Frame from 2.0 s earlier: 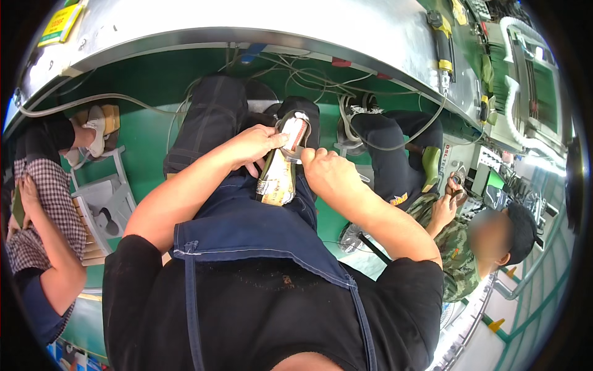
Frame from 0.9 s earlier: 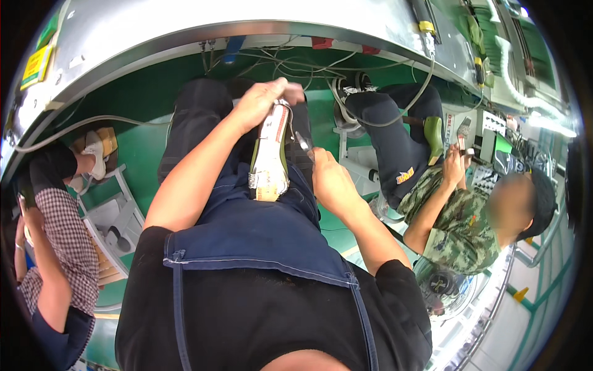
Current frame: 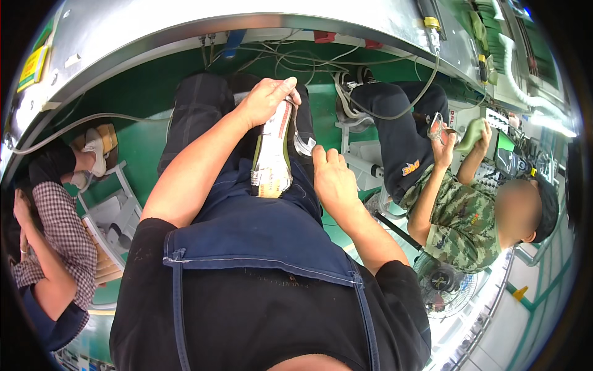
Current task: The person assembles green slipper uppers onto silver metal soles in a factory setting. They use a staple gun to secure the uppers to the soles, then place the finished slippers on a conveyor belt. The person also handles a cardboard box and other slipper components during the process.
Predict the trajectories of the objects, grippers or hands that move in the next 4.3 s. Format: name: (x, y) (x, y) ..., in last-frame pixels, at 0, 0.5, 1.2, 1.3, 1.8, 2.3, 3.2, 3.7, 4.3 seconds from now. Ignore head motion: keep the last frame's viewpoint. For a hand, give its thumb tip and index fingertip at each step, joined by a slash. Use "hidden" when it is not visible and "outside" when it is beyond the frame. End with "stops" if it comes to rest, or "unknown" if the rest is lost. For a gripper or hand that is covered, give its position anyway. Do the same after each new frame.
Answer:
green slipper on a last: (273, 150) (272, 150) (269, 153) (269, 153) (265, 150) (265, 150) (267, 152) (267, 152) (261, 156)
metal lasting pliers with yellow handles: (307, 148) (300, 153) (292, 152) (292, 153) (298, 164) outside hidden hidden hidden
yellow and black pneumatic staple gun: (430, 14) (430, 14) (430, 14) (430, 14) (430, 14) (430, 14) (318, 160) (315, 158) (296, 151)
left hand: (294, 80)/(296, 103) (296, 81)/(295, 105) (291, 108)/(272, 87) (292, 126)/(265, 106) (277, 131)/(259, 121) (271, 137)/(255, 126) (276, 134)/(258, 125) (276, 135)/(260, 126) (270, 174)/(259, 141)
right hand: (322, 167)/(321, 152) (317, 173)/(314, 162) (313, 172)/(314, 163) (312, 171)/(313, 162) (311, 178)/(310, 168) outside (331, 192)/(325, 172) (329, 187)/(327, 173) (321, 180)/(316, 164)

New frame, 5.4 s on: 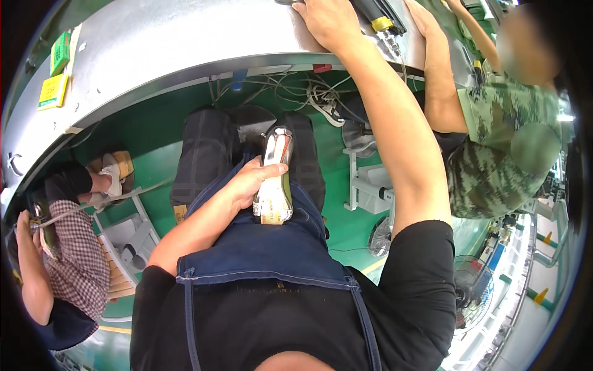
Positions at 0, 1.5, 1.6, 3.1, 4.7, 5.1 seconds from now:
green slipper on a last: (275, 176) (266, 176) (267, 182) (250, 195) (98, 24) (98, 24)
metal lasting pliers with yellow handles: (293, 2) (322, 6) stops
left hand: (286, 168)/(283, 161) (279, 218)/(268, 135) (277, 218)/(269, 137) (248, 186)/(251, 139) outside outside
right hand: (297, 8)/outside (281, 230)/(294, 220) (283, 224)/(294, 212) (242, 225)/(261, 155) (356, 3)/outside (346, 1)/outside

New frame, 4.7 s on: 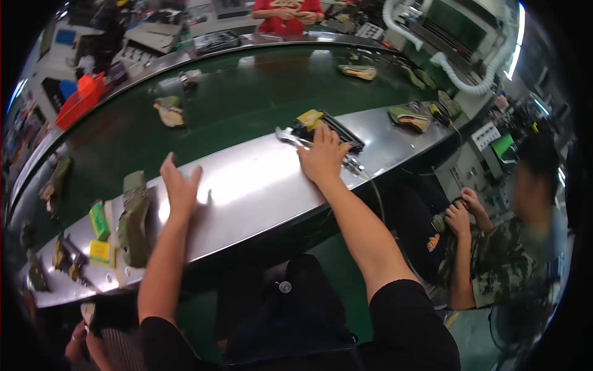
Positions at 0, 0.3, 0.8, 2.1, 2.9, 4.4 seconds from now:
green slipper on a last: (170, 111) (164, 107) (168, 107) (261, 167) stops
thin green heel strap: (190, 81) (190, 81) hidden (178, 87) (217, 87) hidden
left hand: (201, 174)/(173, 158) (189, 116)/(158, 117) (155, 115)/(154, 118) (185, 90)/(178, 84) (205, 90)/(206, 86) (249, 183)/(254, 153)
right hand: (307, 147)/(328, 125) (299, 150)/(319, 128) (300, 149)/(320, 128) (312, 157)/(327, 131) (305, 152)/(323, 129) (256, 203)/(267, 165)

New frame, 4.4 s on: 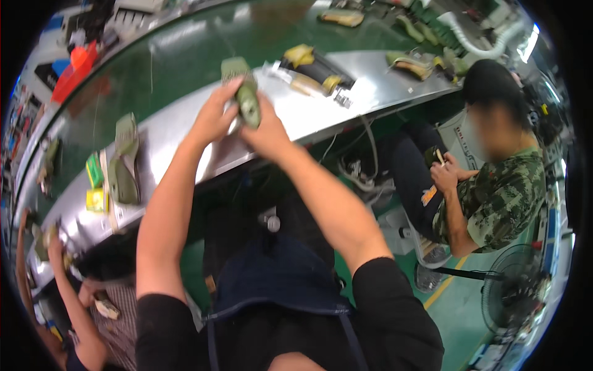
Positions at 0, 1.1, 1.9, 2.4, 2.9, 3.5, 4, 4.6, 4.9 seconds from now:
green slipper on a last: (244, 93) (282, 250) stops
thin green heel strap: hidden (266, 224) (273, 217) (275, 215) (276, 214) stops
left hand: (235, 110)/(239, 82) (280, 234)/(280, 231) (265, 219)/(270, 218) (267, 215)/(272, 214) (275, 222)/(273, 214) (273, 220)/(271, 212) (272, 216)/(272, 212) stops
right hand: (240, 128)/(252, 94) (279, 221)/(281, 221) (285, 239)/(281, 216) (285, 218)/(283, 213) (283, 217)/(280, 210) (283, 213)/(281, 207) stops

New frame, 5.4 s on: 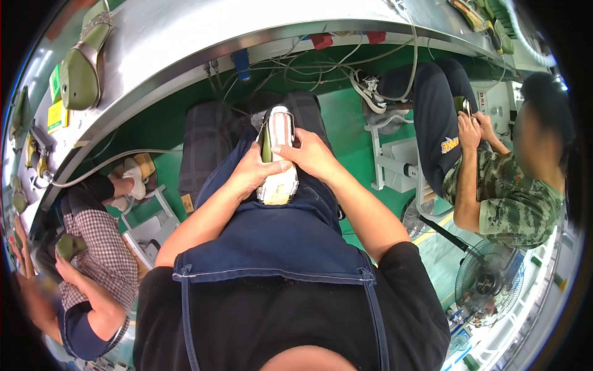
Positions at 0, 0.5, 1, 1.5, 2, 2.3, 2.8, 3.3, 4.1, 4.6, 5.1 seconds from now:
metal lasting pliers with yellow handles: hidden hidden outside outside outside (318, 132) (318, 145) (318, 145) (312, 151) (306, 154) (307, 128)
left hand: (290, 163)/(284, 138) (287, 163)/(278, 149) (287, 166)/(273, 154) (287, 165)/(273, 153) (287, 163)/(275, 152) (290, 164)/(277, 153) (291, 159)/(274, 150) (291, 156)/(275, 149) (292, 157)/(277, 148) (298, 133)/(280, 153) (292, 140)/(280, 154)
right hand: (277, 148)/(281, 141) (274, 152)/(271, 154) (302, 76)/(312, 63) outside (334, 13)/(343, 4) (338, 148)/(333, 132) (337, 164)/(336, 149) (336, 165)/(335, 151) (332, 168)/(332, 160) (326, 171)/(330, 156) (325, 155)/(313, 117)

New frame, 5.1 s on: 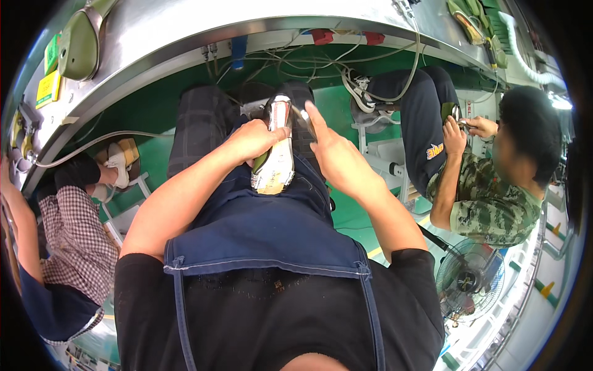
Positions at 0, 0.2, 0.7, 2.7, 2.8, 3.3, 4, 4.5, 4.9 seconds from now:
metal lasting pliers with yellow handles: (305, 122) (293, 124) (289, 131) (298, 141) (296, 140) (292, 139) outside hidden hidden
yellow and black pneumatic staple gun: outside outside outside outside outside outside outside outside (328, 119)
left hand: (287, 133)/(272, 145) (287, 135)/(275, 144) (287, 147)/(275, 149) (279, 87)/(294, 93) (280, 94)/(286, 88) (280, 122)/(283, 131) (281, 125)/(274, 129) (282, 122)/(274, 128) (285, 119)/(276, 128)
right hand: (319, 148)/(311, 111) (309, 143)/(295, 105) (303, 150)/(293, 116) (321, 147)/(319, 142) (319, 146)/(318, 141) (314, 148)/(314, 140) outside (379, 19)/(381, 12) (354, 150)/(346, 135)

